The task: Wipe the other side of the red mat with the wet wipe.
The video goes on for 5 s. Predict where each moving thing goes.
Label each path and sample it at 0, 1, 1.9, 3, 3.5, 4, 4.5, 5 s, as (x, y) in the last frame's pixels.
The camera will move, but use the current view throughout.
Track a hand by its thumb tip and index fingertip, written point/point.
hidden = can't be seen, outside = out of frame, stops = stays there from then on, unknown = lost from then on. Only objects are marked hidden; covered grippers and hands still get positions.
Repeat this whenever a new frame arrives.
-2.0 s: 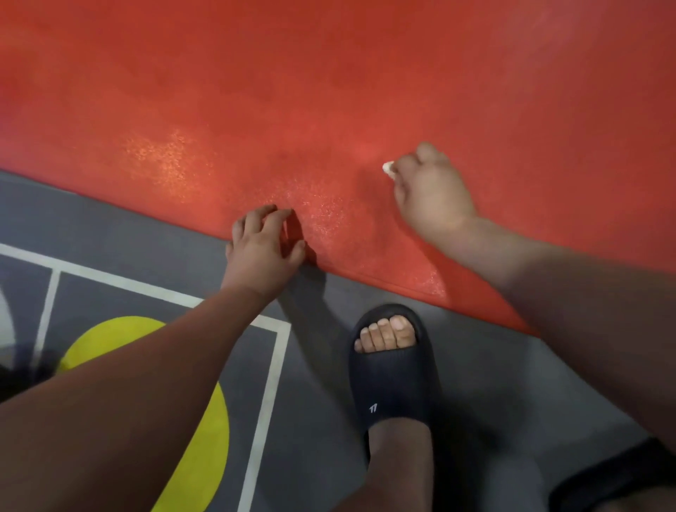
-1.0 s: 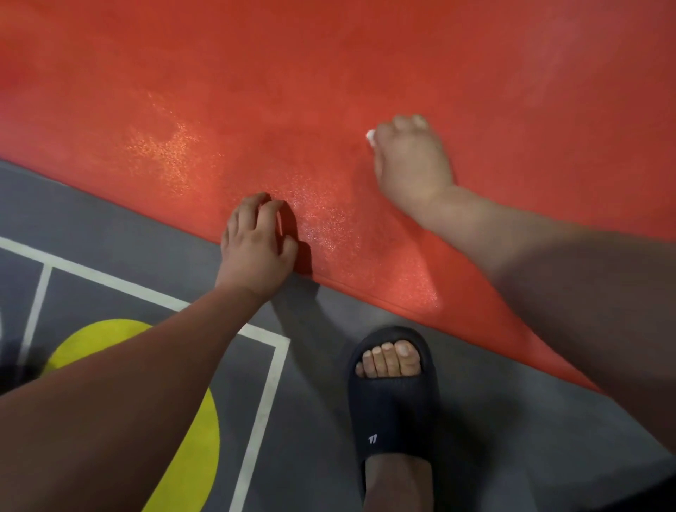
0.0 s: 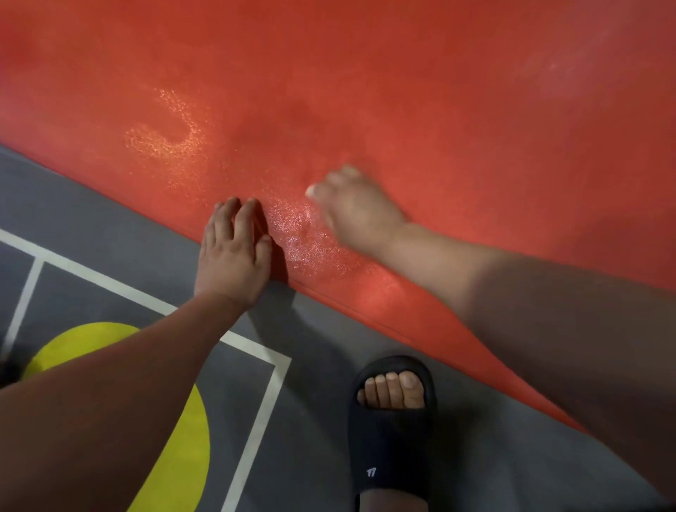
white wet wipe: (312, 191) (271, 196) (260, 276) (400, 244) outside hidden (488, 277) (237, 252)
left hand: (262, 238)/(247, 201) (240, 222)/(217, 191) (224, 230)/(218, 189) (309, 234)/(288, 232) (464, 110)/(442, 120) unknown
right hand: (328, 211)/(321, 205) (282, 200)/(288, 201) (283, 281)/(278, 277) (418, 252)/(413, 248) outside unknown

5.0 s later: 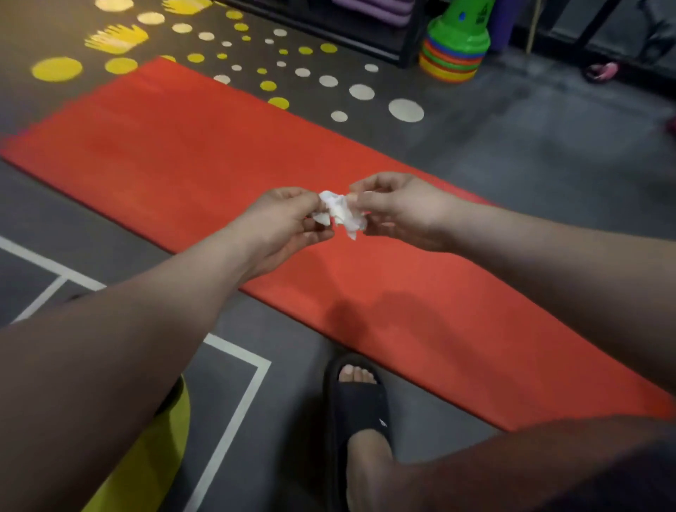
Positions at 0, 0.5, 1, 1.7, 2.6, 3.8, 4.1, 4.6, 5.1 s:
white wet wipe: (341, 212) (347, 224) (363, 215) (375, 181) (351, 198) (339, 168) (352, 157) (359, 143) (431, 171)
left hand: (323, 210)/(323, 210) (339, 220)/(336, 224) (322, 208)/(325, 212) (324, 189)/(320, 173) stops
right hand: (350, 201)/(350, 199) (349, 202)/(344, 220) (368, 210)/(367, 216) (380, 180)/(376, 184) (355, 200)/(353, 200) (344, 169)/(346, 174) (356, 155)/(359, 159) (362, 139)/(365, 142) (436, 169)/(443, 174)

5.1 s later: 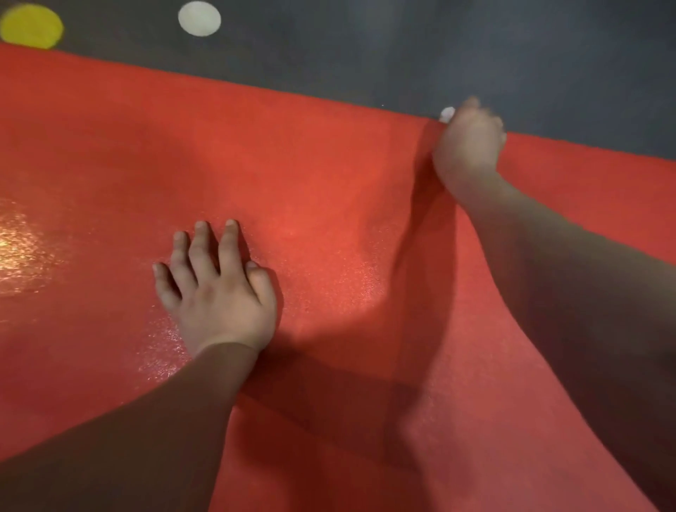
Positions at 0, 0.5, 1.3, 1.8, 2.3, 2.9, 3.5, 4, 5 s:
white wet wipe: (447, 114) (439, 124) (354, 223) (389, 264) (285, 419) (252, 350) (240, 271) (224, 278) (234, 339)
left hand: (248, 266)/(220, 225) (245, 267)/(219, 226) (244, 270)/(220, 229) (243, 277)/(225, 231) (178, 345)/(164, 296) (156, 329)/(131, 281) stops
right hand: (459, 112)/(470, 114) (455, 125)/(459, 121) (366, 231)/(369, 234) (404, 277)/(406, 266) (296, 423)/(281, 406) (265, 353)/(250, 344) (254, 270)/(260, 263) (239, 275)/(242, 269) (241, 346)/(241, 332)

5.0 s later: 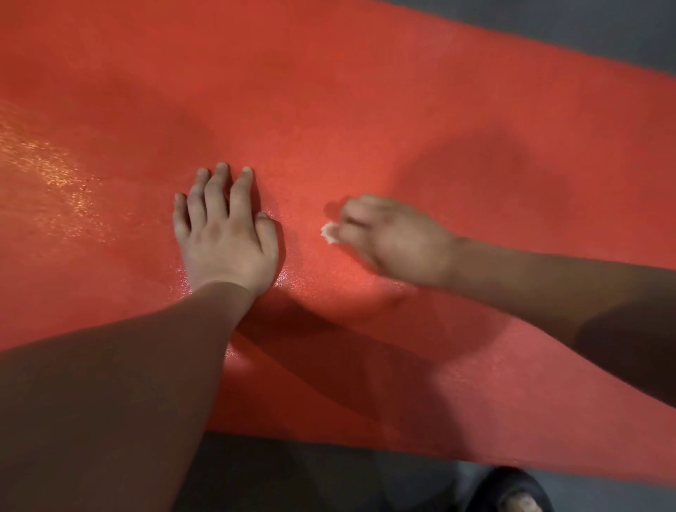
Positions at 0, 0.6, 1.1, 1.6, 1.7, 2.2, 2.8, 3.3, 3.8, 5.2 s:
white wet wipe: (330, 232) (343, 262) (358, 207) (291, 279) (305, 239) (298, 336) (295, 408) (239, 442) (209, 414) (246, 282)
left hand: (257, 215)/(238, 168) (257, 216)/(237, 171) (222, 243)/(213, 199) (202, 306)/(194, 255) (200, 307)/(192, 255) (204, 308)/(195, 255) (204, 305)/(192, 257) (169, 298)/(150, 248) (167, 297)/(147, 250) (195, 215)/(184, 176)
right hand: (337, 237)/(334, 228) (353, 278)/(347, 261) (369, 219)/(367, 214) (295, 290)/(298, 284) (321, 254)/(319, 245) (305, 342)/(305, 329) (313, 416)/(298, 409) (248, 449)/(260, 444) (210, 417)/(225, 405) (250, 294)/(254, 282)

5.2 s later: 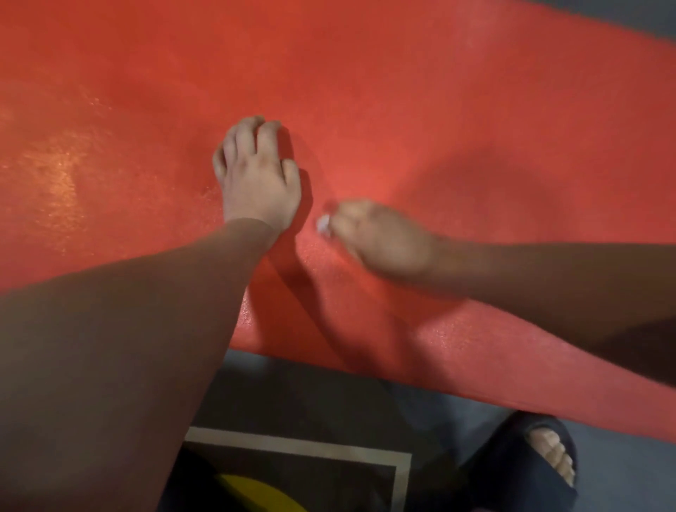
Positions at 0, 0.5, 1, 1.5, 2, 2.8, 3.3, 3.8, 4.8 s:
white wet wipe: (324, 225) (350, 144) outside outside outside (280, 4) outside outside outside
left hand: (282, 164)/(272, 130) (289, 129)/(268, 97) (289, 126)/(266, 94) (289, 127)/(266, 94) (290, 125)/(267, 94) (290, 127)/(265, 95) (291, 129)/(267, 96) (292, 128)/(265, 99) (291, 131)/(270, 102)
right hand: (330, 233)/(328, 227) (363, 154)/(363, 152) outside/(410, 4) outside outside (296, 8)/(293, 12) outside outside outside

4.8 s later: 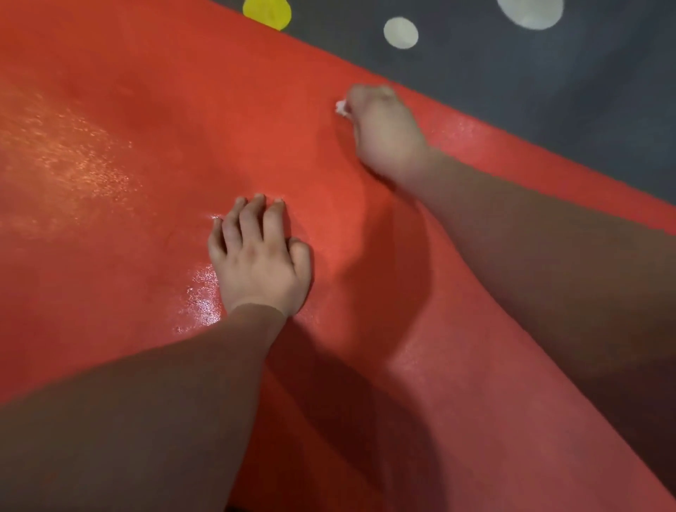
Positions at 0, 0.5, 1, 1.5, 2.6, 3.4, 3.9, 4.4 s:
white wet wipe: (342, 108) (357, 192) (385, 175) (392, 160) (404, 155) (357, 235) (302, 216) (333, 165)
left hand: (290, 242)/(273, 208) (285, 252)/(276, 211) (267, 242)/(260, 202) (234, 266)/(260, 205) (233, 264)/(263, 180) (231, 263)/(239, 208) (222, 270)/(233, 220) (217, 274)/(227, 223)
right hand: (358, 111)/(358, 112) (369, 197)/(367, 195) (396, 182)/(393, 174) (401, 164)/(397, 150) (422, 170)/(417, 166) (365, 248)/(370, 241) (313, 227)/(315, 224) (349, 174)/(345, 172)

